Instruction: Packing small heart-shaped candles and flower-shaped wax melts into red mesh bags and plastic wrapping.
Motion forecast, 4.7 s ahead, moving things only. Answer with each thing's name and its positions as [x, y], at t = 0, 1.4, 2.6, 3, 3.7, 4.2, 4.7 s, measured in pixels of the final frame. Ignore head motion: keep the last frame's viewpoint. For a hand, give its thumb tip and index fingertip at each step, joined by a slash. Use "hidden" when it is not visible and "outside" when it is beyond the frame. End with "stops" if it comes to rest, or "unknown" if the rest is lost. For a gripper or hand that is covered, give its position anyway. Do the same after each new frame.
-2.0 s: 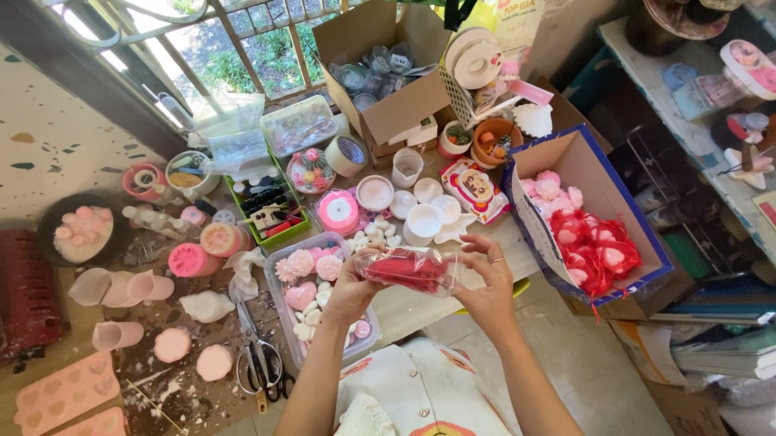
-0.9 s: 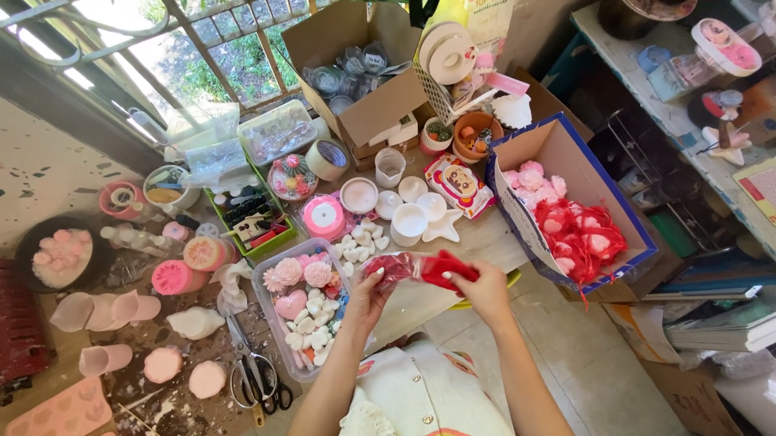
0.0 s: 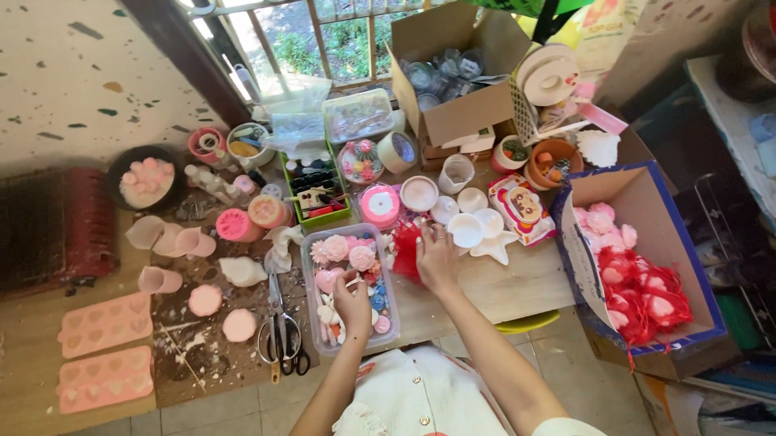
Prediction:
stack of red mesh bags: [406, 248] [420, 235] stops
red mesh drawstring bag: hidden [380, 257] [352, 269] [330, 282] [364, 273] [422, 267] [432, 288]
small heart-shaped candle: hidden hidden hidden hidden [408, 258] [424, 261] [436, 273]
left hand: [360, 282]/[353, 275] [375, 242]/[361, 242] [360, 278]/[338, 237] [342, 285]/[314, 263] [374, 275]/[349, 249] [421, 269]/[413, 243] [434, 258]/[436, 249]
right hand: [419, 240]/[424, 222] [374, 269]/[385, 244] [358, 281]/[352, 271] [377, 328]/[370, 304] [412, 262]/[413, 248] [429, 261]/[438, 256] [451, 247]/[452, 253]

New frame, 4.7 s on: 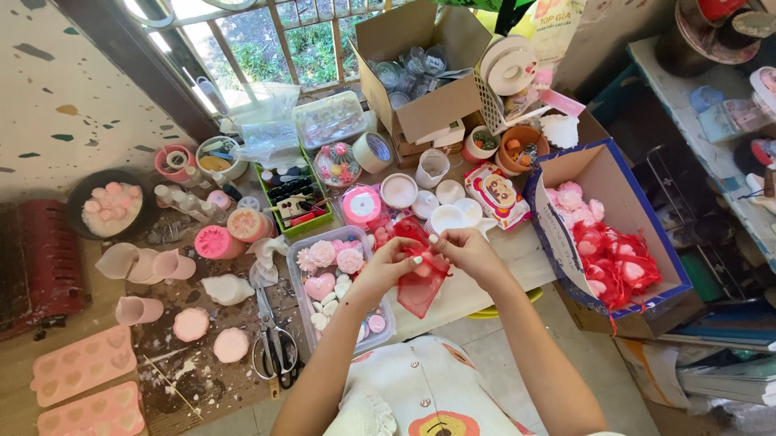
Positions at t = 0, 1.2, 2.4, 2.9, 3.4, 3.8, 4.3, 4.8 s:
red mesh drawstring bag: [420, 286] [424, 267] [423, 271] [425, 273] [428, 266] stops
left hand: [418, 256]/[419, 247] [394, 236]/[405, 240] [415, 255]/[418, 242] [410, 256]/[422, 248] [428, 253]/[429, 244] [424, 245]/[427, 243] stops
right hand: [433, 243]/[435, 249] [460, 247]/[456, 249] [428, 251]/[422, 242] [432, 245]/[429, 241] [435, 246]/[442, 245] [442, 241]/[445, 240] [436, 253]/[432, 243] [440, 258]/[435, 246]

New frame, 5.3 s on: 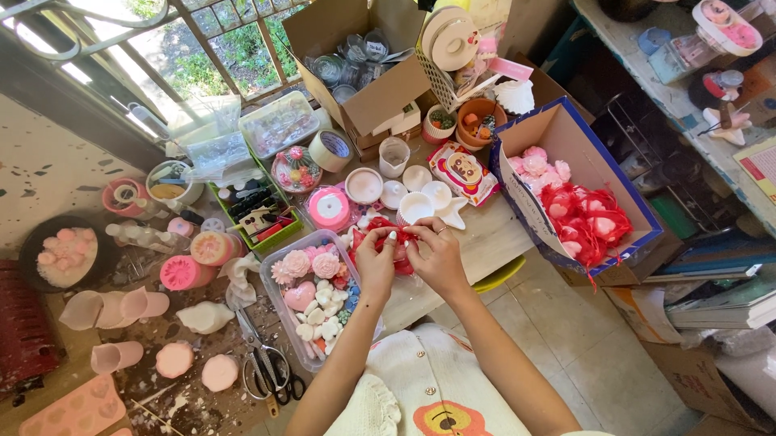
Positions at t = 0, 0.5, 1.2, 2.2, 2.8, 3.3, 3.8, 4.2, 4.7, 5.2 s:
red mesh drawstring bag: [401, 252] [403, 253] [400, 246] [393, 235] [452, 254] [569, 208] hidden hidden hidden hidden
red mesh drawstring bag: hidden hidden hidden hidden hidden hidden hidden [355, 243] [352, 262] [321, 260]
left hand: [393, 232]/[395, 230] [395, 235]/[398, 233] [391, 224]/[396, 223] [356, 204]/[363, 203] [432, 219]/[437, 214] [295, 252]/[290, 246] [308, 296]/[308, 288] [340, 271]/[345, 269] [345, 262]/[349, 268] [340, 277]/[323, 269]
right hand: [411, 243]/[407, 229] [413, 242]/[408, 236] [412, 237]/[413, 230] [433, 247]/[435, 247] [439, 257]/[446, 235] [553, 211]/[564, 202] [362, 242]/[364, 232] [374, 226]/[371, 226] [354, 275]/[357, 249] [346, 266]/[339, 259]

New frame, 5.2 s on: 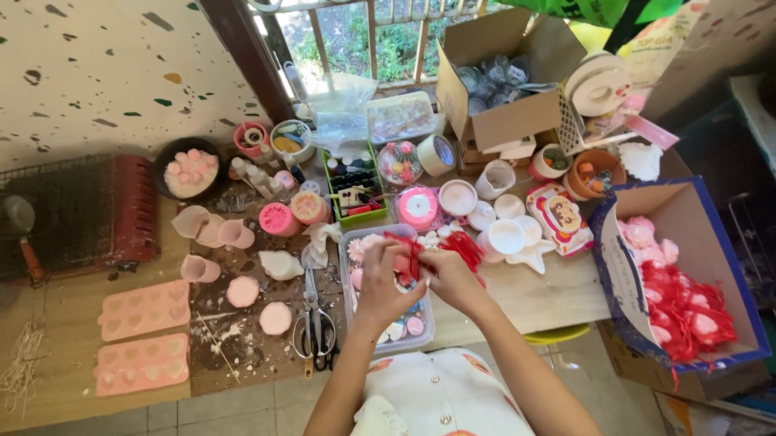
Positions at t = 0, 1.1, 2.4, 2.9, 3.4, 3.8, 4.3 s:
red mesh drawstring bag: [406, 258] [334, 263] [465, 274] [486, 271] [488, 275] [477, 273] [476, 272]
small heart-shaped candle: hidden [378, 268] [472, 268] [488, 273] [492, 277] [479, 276] [480, 280]
left hand: [421, 280]/[408, 267] [350, 268]/[315, 247] [464, 252]/[468, 248] [473, 243]/[478, 241] [451, 242]/[464, 246] [429, 241]/[442, 244] [436, 244]/[449, 247]
right hand: [424, 272]/[420, 263] [378, 276]/[391, 273] [491, 235]/[482, 248] [533, 241]/[515, 237] [538, 258]/[530, 255] [562, 268]/[549, 271] [564, 260]/[550, 262]

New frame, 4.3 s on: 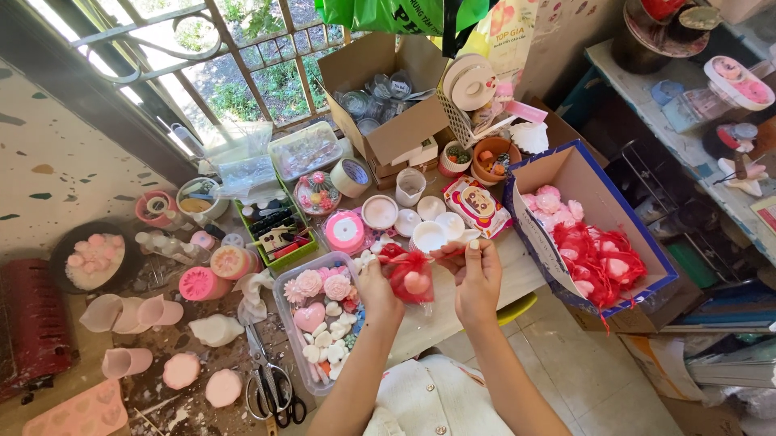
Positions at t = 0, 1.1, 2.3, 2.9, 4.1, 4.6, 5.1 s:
red mesh drawstring bag: [411, 276] [414, 277] [429, 286] [430, 280] [423, 284] [419, 275] [415, 273]
left hand: [372, 259]/[384, 259] [418, 270]/[418, 260] [420, 262]/[424, 257] [426, 261]/[430, 256] [417, 261]/[420, 258] [403, 255]/[405, 251] [392, 253]/[396, 254]
right hand: [476, 243]/[466, 248] [425, 269]/[420, 251] [440, 267]/[433, 260] [441, 258]/[445, 257] [433, 283]/[428, 273] [449, 276]/[450, 270] [458, 286]/[460, 280]

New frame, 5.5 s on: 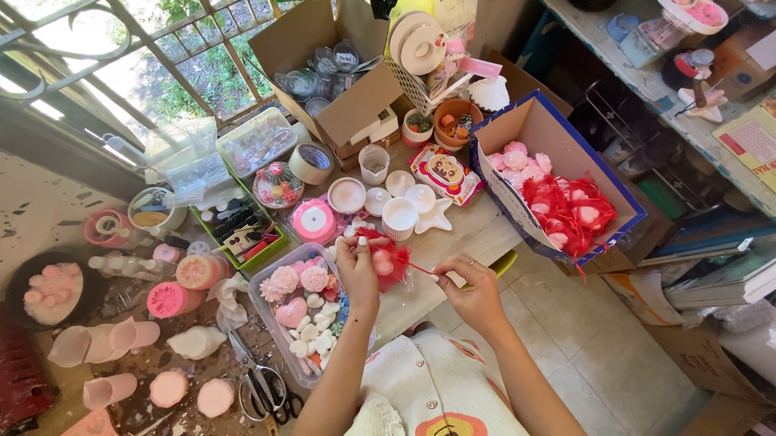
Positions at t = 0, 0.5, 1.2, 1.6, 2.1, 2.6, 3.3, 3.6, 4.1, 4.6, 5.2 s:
red mesh drawstring bag: [387, 263] [395, 278] [524, 222] [579, 198] hidden hidden hidden hidden hidden hidden hidden
small heart-shaped candle: [382, 262] [393, 279] hidden hidden hidden hidden hidden hidden hidden hidden hidden
red mesh drawstring bag: hidden hidden hidden hidden hidden [364, 260] [274, 308] [278, 328] [300, 316] [353, 283] [390, 288]
small heart-shaped candle: hidden hidden hidden hidden hidden hidden hidden hidden [326, 259] [360, 266] [388, 277]
left hand: [363, 236]/[365, 241] [355, 232]/[356, 237] [435, 260]/[436, 264] [318, 252]/[320, 249] [280, 294]/[281, 289] [348, 291]/[333, 280] [262, 312]/[244, 306] [258, 324]/[258, 319] [304, 311]/[292, 307] [361, 290]/[345, 278] [385, 259]/[389, 253]
right hand: [436, 276]/[439, 270] [443, 291]/[447, 289] [416, 309]/[410, 283] [564, 200]/[597, 198] [381, 248]/[382, 237] [362, 245]/[362, 243] [349, 307]/[345, 298] [340, 316]/[338, 308] [339, 258]/[332, 253] [376, 265]/[364, 254] [394, 257]/[397, 258]

